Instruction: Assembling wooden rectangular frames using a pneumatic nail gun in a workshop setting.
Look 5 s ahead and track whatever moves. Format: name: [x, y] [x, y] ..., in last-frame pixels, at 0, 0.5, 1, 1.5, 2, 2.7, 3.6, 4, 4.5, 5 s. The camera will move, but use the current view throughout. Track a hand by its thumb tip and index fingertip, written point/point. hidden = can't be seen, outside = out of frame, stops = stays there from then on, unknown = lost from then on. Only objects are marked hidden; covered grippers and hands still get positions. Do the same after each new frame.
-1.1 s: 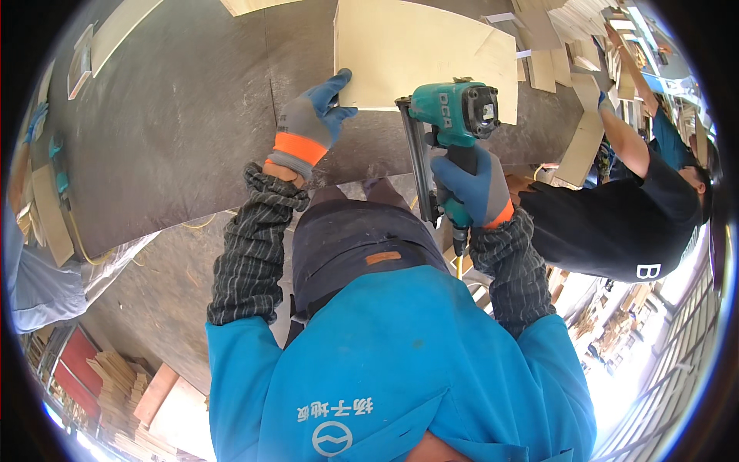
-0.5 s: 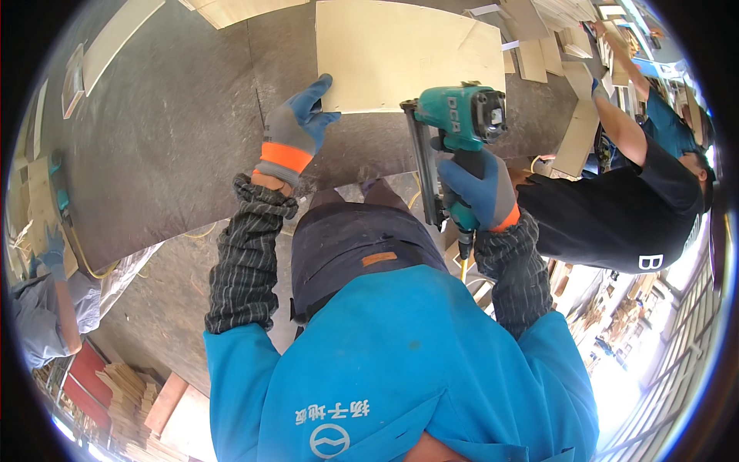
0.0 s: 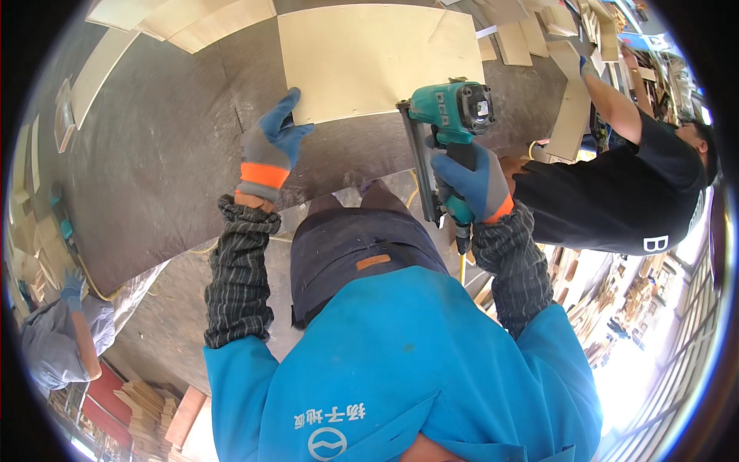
teal pneumatic nail gun: [448, 127] [488, 131] [506, 134] [508, 132] [519, 140] [452, 127] [443, 151] [435, 151] [456, 148] [457, 145]
rectangular plywood box: [379, 60] [378, 61] [377, 62] [376, 61] [369, 59] [363, 86] [376, 59] [373, 60] stops
left hand: [311, 126]/[300, 94] [304, 127]/[293, 97] [297, 129]/[287, 100] [297, 129]/[286, 100] [307, 149]/[292, 120] [293, 160]/[283, 140] [357, 148]/[347, 111] [356, 147]/[351, 113] [359, 146]/[353, 111] [353, 150]/[349, 112]
right hand: [441, 157]/[433, 144] [478, 157]/[465, 144] [498, 157]/[488, 145] [500, 151]/[492, 142] [508, 158]/[504, 165] [444, 149]/[443, 144] [441, 190]/[441, 184] [430, 190]/[435, 183] [449, 187]/[449, 179] [454, 180]/[453, 171]

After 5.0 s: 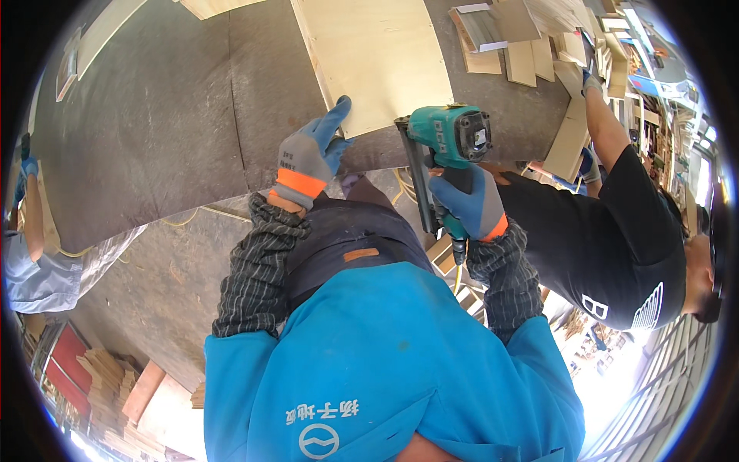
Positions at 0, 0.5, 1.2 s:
teal pneumatic nail gun: [446, 150] [476, 146] [504, 106]
right hand: [437, 184]/[437, 176] [461, 177]/[457, 166] [493, 127]/[497, 116]

